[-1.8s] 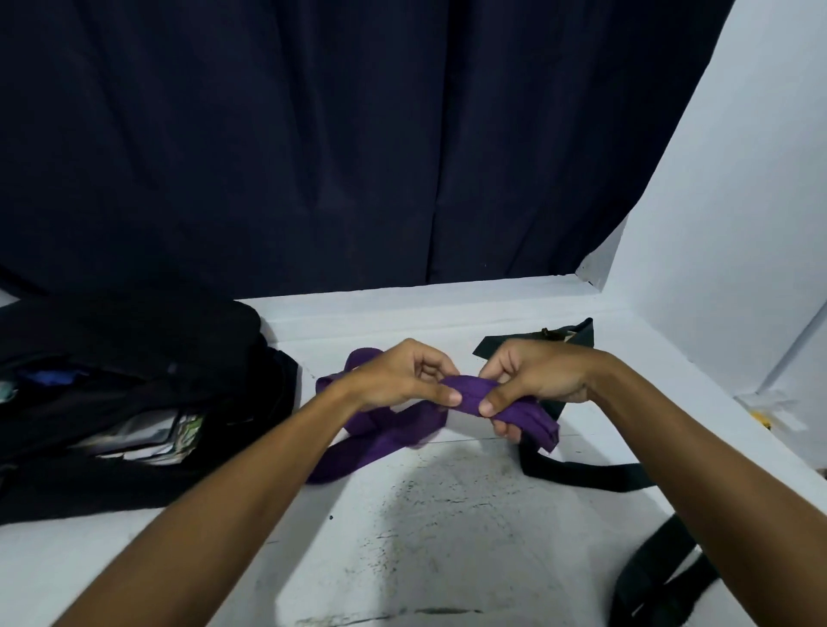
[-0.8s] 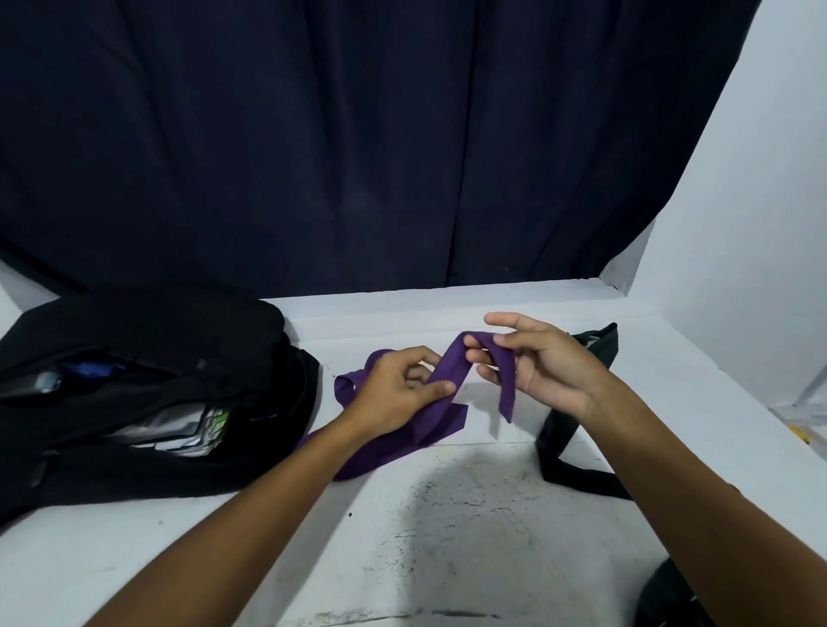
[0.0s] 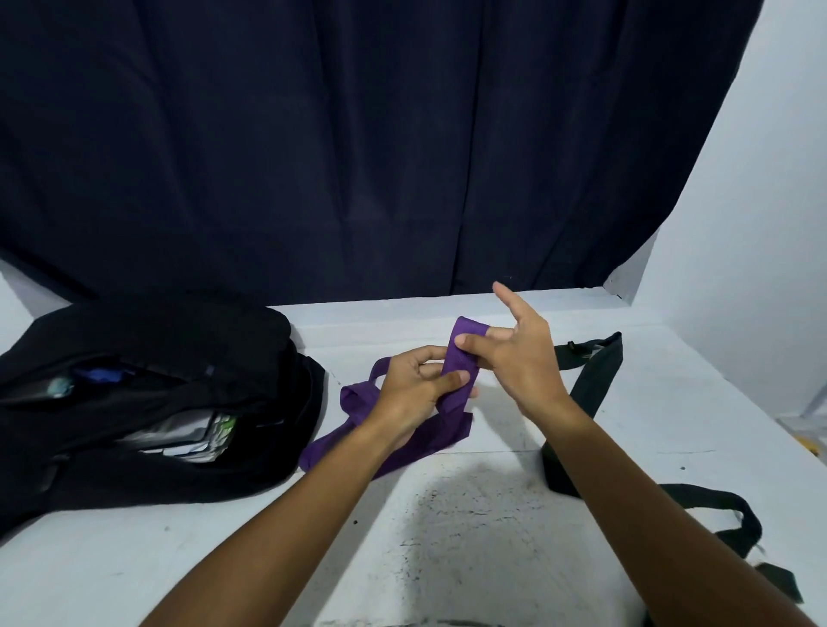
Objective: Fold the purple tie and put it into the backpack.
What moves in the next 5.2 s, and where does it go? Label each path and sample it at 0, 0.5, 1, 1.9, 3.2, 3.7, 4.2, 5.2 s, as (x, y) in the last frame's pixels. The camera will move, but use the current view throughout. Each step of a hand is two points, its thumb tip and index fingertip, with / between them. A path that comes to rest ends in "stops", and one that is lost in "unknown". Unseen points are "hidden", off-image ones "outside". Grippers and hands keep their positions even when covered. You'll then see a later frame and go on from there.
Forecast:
purple tie: (455, 375) (457, 363) (459, 337) (441, 390) (460, 349) (468, 312) (462, 329) (459, 339)
left hand: (466, 375)/(464, 359) (468, 368)/(460, 367) (442, 340)/(429, 359) (431, 317)/(450, 325) (409, 285)/(427, 291) (456, 316)/(457, 303) (444, 310)/(447, 306) (465, 323)/(472, 273)
right hand: (458, 338)/(492, 288) (461, 337)/(462, 339) (482, 263)/(477, 257) (452, 391)/(441, 380) (451, 326)/(457, 319) (474, 263)/(468, 264) (463, 289)/(458, 289) (457, 293)/(457, 283)

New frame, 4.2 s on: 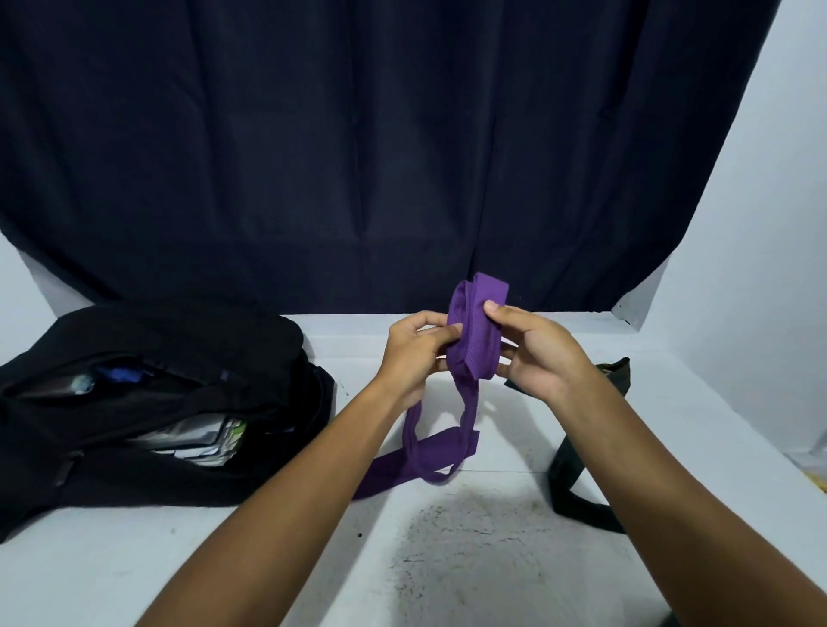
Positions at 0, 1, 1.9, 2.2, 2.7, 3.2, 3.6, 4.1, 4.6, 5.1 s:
purple tie: (476, 346) (473, 356) (526, 318) (512, 319) (489, 386) (496, 370) (491, 365) (497, 372) (514, 329) (517, 319)
left hand: (459, 328)/(461, 324) (479, 341)/(488, 293) (463, 317)/(479, 365) (455, 300)/(505, 341) (450, 285)/(476, 298) (501, 332)/(508, 300) (496, 383)/(494, 296) (476, 311)/(477, 318) (471, 275)/(506, 301) (482, 292)/(513, 314)
right hand: (479, 308)/(474, 308) (473, 311)/(472, 302) (540, 243)/(543, 248) (514, 273)/(512, 277) (489, 373)/(482, 372) (491, 338)/(488, 347) (482, 341)/(499, 329) (489, 325)/(487, 324) (507, 270)/(504, 266) (528, 253)/(522, 254)

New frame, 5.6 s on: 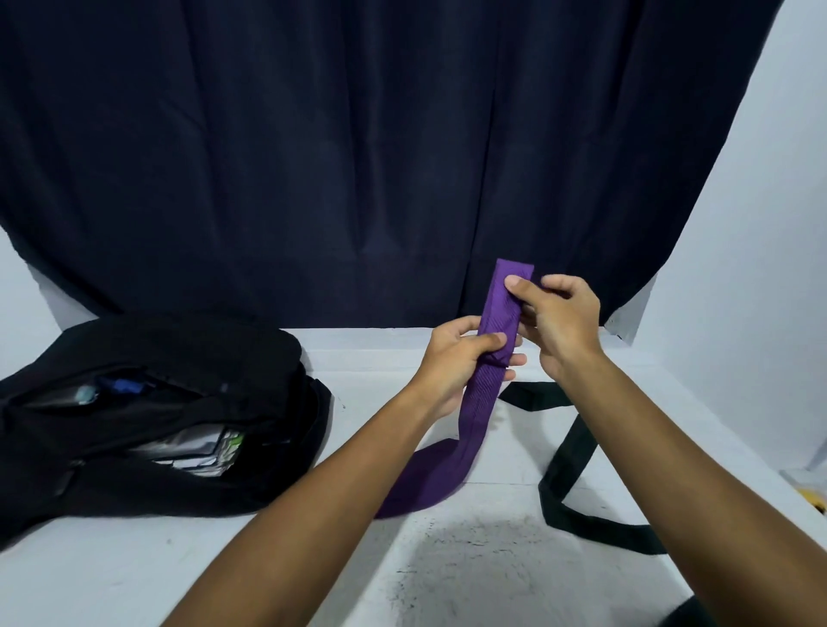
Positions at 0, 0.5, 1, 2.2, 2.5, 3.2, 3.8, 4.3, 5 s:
purple tie: (498, 330) (502, 316) (459, 398) (451, 368) (445, 369) (455, 374) (465, 357) (473, 345) (465, 350)
left hand: (504, 339)/(508, 331) (450, 344)/(478, 384) (429, 292)/(447, 305) (455, 341)/(456, 312) (448, 336)/(448, 313) (462, 334)/(463, 300) (412, 302)/(432, 290) (467, 298)/(485, 309) (476, 364)/(475, 304)
right hand: (507, 282)/(531, 280) (497, 283)/(496, 277) (451, 419)/(442, 398) (445, 375)/(469, 372) (437, 389)/(457, 401) (441, 355)/(463, 305) (451, 328)/(476, 264) (463, 302)/(505, 268) (452, 318)/(498, 281)

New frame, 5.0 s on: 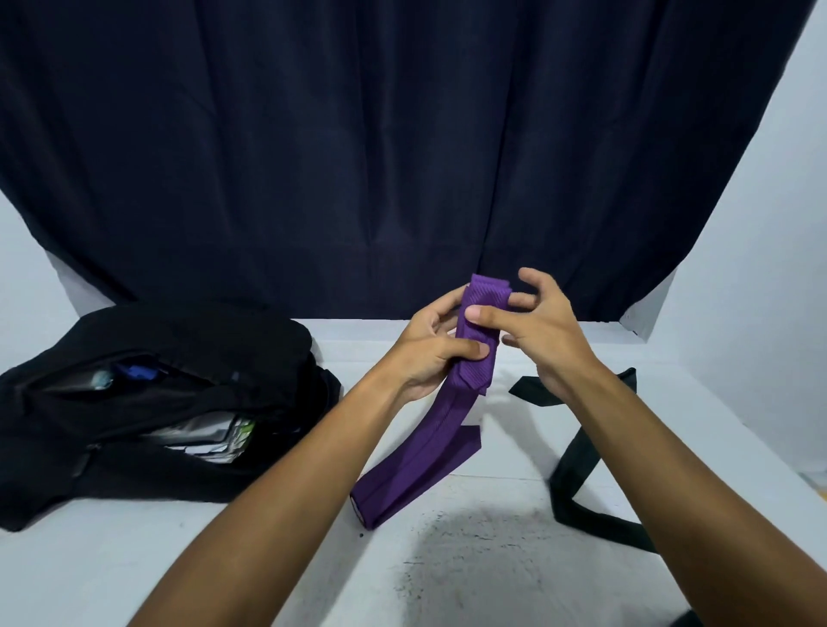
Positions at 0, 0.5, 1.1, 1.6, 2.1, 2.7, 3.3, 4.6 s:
purple tie: (477, 343) (487, 328) (456, 426) (462, 386) (459, 380) (455, 380) (470, 363) (474, 365)
left hand: (488, 357)/(488, 296) (434, 332)/(466, 375) (440, 296)/(456, 313) (478, 370)/(488, 333) (473, 410)/(483, 340) (468, 412)/(475, 340) (446, 340)/(457, 316) (491, 355)/(497, 329)
right hand: (464, 310)/(511, 272) (484, 291)/(491, 276) (448, 446)/(441, 415) (453, 363)/(453, 348) (441, 358)/(452, 341) (447, 349)/(433, 355) (463, 332)/(464, 313) (466, 310)/(467, 315)

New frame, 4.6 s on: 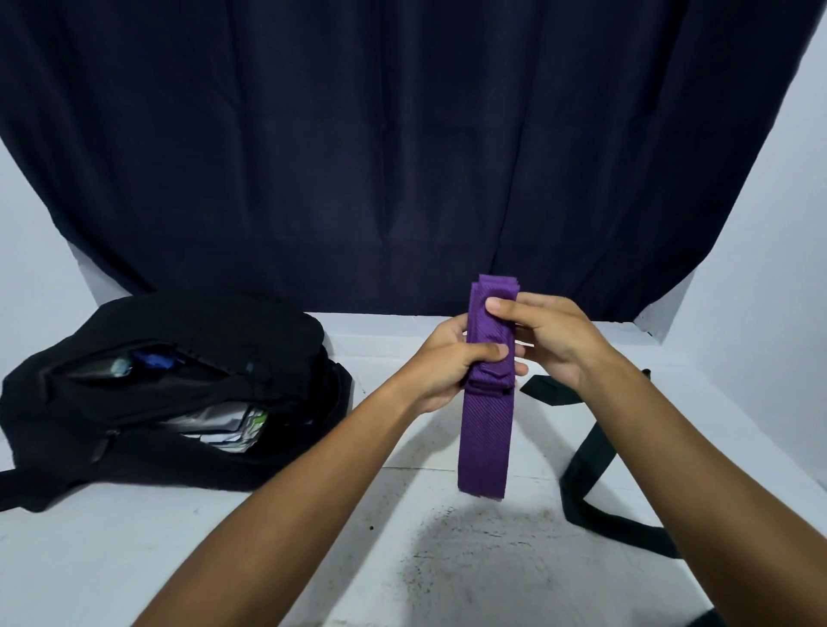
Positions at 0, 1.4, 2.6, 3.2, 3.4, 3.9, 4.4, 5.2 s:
purple tie: (490, 362) (478, 380) (489, 391) (480, 367) (475, 371) (469, 384) (458, 395) (354, 405)
left hand: (507, 352)/(513, 326) (472, 324)/(509, 338) (418, 310)/(428, 317) (507, 372)/(506, 357) (494, 393)/(503, 364) (490, 402)/(488, 355) (469, 399)/(443, 325) (368, 414)/(341, 351)
right hand: (483, 306)/(483, 311) (472, 352)/(467, 344) (481, 357)/(495, 294) (474, 339)/(503, 293) (466, 346)/(508, 289) (463, 364)/(460, 363) (443, 369)/(473, 347) (354, 401)/(338, 378)

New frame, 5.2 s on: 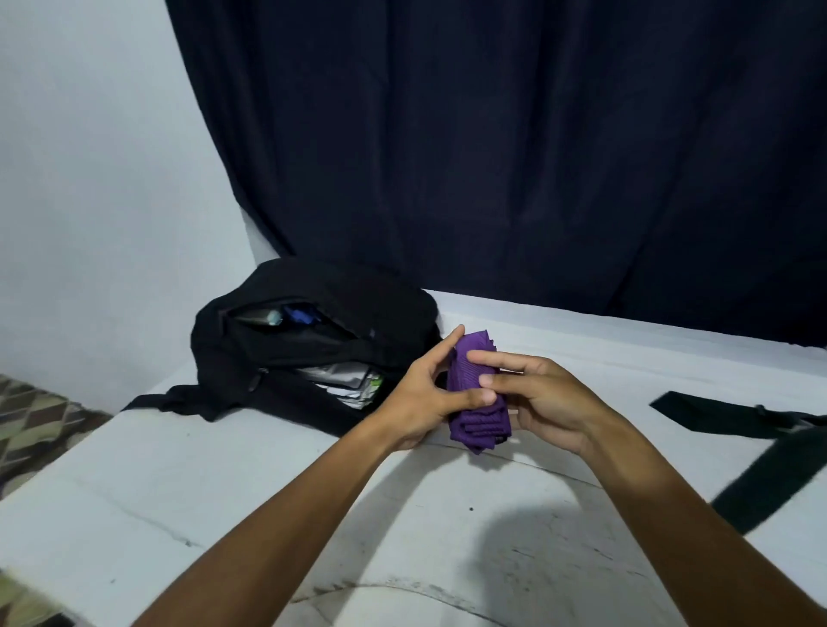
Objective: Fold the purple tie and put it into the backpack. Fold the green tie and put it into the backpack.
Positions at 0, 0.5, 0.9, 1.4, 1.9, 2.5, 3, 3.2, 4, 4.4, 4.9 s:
purple tie: (477, 388) (314, 362) (279, 342) (296, 285) (305, 279) (303, 280) (299, 283) (290, 280) hidden hidden hidden
black backpack: (310, 346) (308, 350) (329, 354) (325, 344) (328, 346) (338, 353) (350, 359) (353, 363) (371, 360) stops
dark green tie: (762, 485) (762, 485) (762, 485) (762, 485) (762, 485) (762, 485) (762, 485) (762, 485) (762, 485) (762, 485) (804, 608)
left hand: (492, 399)/(467, 332) (305, 296)/(312, 284) (332, 286)/(335, 288) (315, 218)/(304, 225) (304, 216)/(300, 221) (300, 213)/(297, 219) (305, 222)/(305, 228) (306, 228)/(306, 234) (393, 297)/(401, 288) (657, 494)/(669, 477) (738, 580)/(728, 568)
right hand: (478, 383)/(464, 358) (311, 368)/(316, 336) (271, 349)/(282, 317) (288, 276)/(297, 255) (297, 272)/(307, 258) (294, 275)/(303, 261) (296, 271)/(310, 259) (280, 279)/(298, 264) (392, 339)/(406, 333) (740, 537)/(743, 506) (811, 626)/(818, 581)

